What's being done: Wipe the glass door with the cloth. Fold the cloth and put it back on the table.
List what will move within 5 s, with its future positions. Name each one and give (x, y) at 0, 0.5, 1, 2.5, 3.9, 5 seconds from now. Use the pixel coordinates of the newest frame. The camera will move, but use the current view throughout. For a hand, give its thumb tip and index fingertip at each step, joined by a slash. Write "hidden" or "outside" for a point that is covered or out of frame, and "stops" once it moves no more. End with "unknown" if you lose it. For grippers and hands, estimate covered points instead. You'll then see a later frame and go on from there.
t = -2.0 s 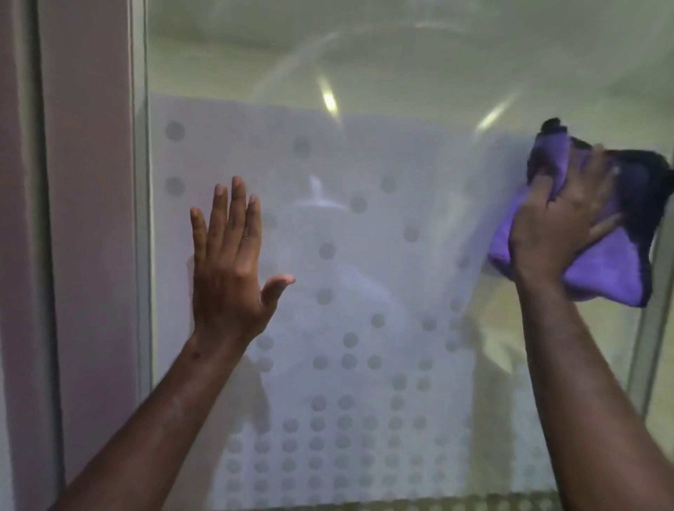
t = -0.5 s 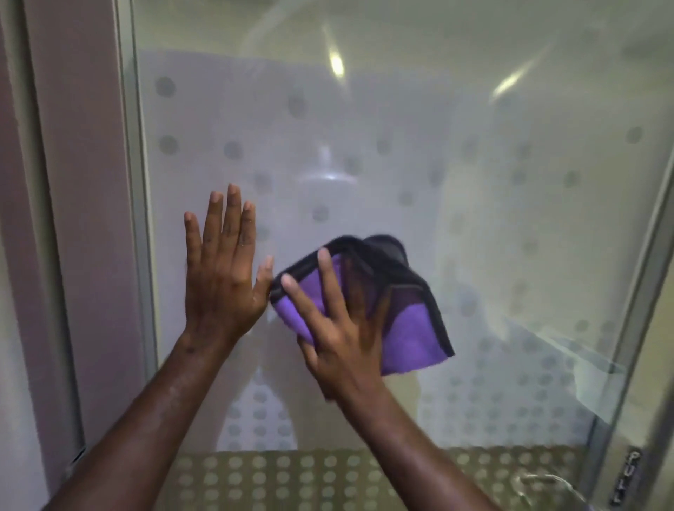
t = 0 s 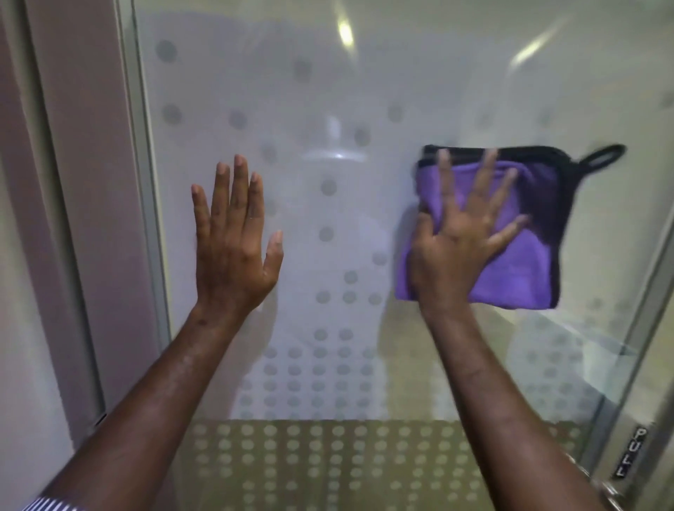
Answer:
purple cloth with black trim: (497, 230) (553, 237) (336, 125) (417, 343) (412, 369) (429, 400)
left hand: (274, 225)/(249, 173) (273, 226)/(247, 171) (272, 230)/(248, 174) (372, 222)/(377, 194) (341, 326)/(352, 330) (411, 336)/(400, 303)
right hand: (419, 212)/(445, 155) (488, 209)/(519, 160) (259, 142)/(248, 89) (427, 243)/(413, 260) (458, 323)/(438, 321) (485, 334)/(494, 360)

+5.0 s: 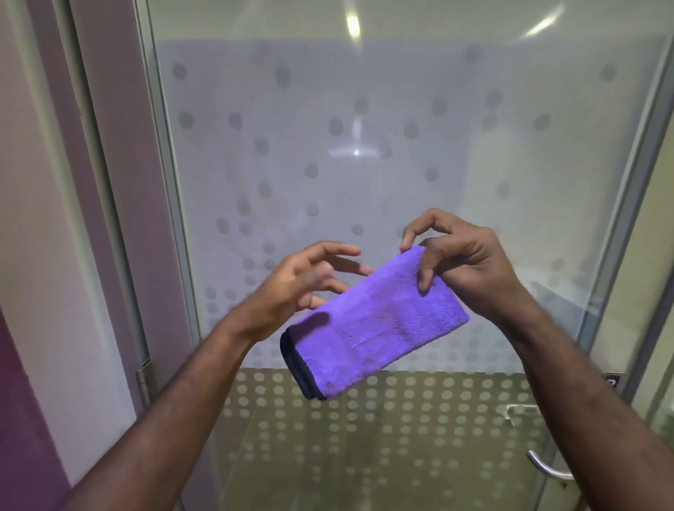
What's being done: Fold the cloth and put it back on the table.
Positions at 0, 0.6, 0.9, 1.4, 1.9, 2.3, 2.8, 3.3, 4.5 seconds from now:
purple cloth with black trim: (374, 323) (343, 325) (367, 339) (381, 318) (391, 307) (503, 342) outside outside outside
left hand: (347, 268)/(356, 255) (358, 288)/(351, 265) (367, 302)/(351, 289) (350, 253)/(352, 251) (357, 263)/(353, 271) (437, 302)/(438, 311) outside outside outside
right hand: (422, 276)/(417, 289) (373, 297)/(384, 226) (359, 296)/(354, 218) (443, 290)/(382, 308) (441, 327)/(438, 312) (580, 359)/(572, 347) outside outside unknown

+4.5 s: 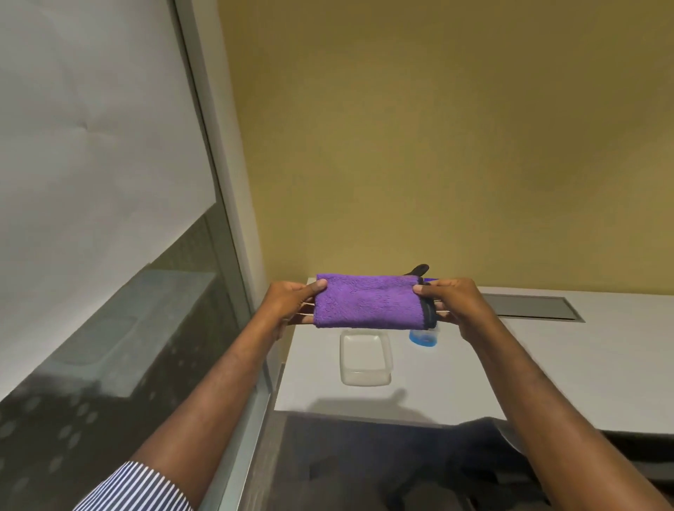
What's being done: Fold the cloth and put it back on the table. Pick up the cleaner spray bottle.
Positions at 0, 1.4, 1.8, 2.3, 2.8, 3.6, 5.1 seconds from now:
purple cloth with black trim: (374, 301) (368, 363) (366, 374) (366, 379) stops
clear spray bottle with blue trigger head: (424, 325) (424, 325) (424, 325) (424, 325) (424, 325) (426, 308) (364, 284)
left hand: (326, 284)/(323, 297) (353, 337)/(339, 343) (354, 338)/(343, 343) (357, 348)/(346, 349) (387, 322)/(381, 304) (425, 326)/(420, 315) (362, 299)/(355, 295)
right hand: (414, 292)/(416, 293) (383, 325)/(387, 330) (380, 332)/(385, 335) (377, 335)/(384, 337) (405, 301)/(412, 295) (428, 296)/(429, 285) (364, 263)/(359, 263)

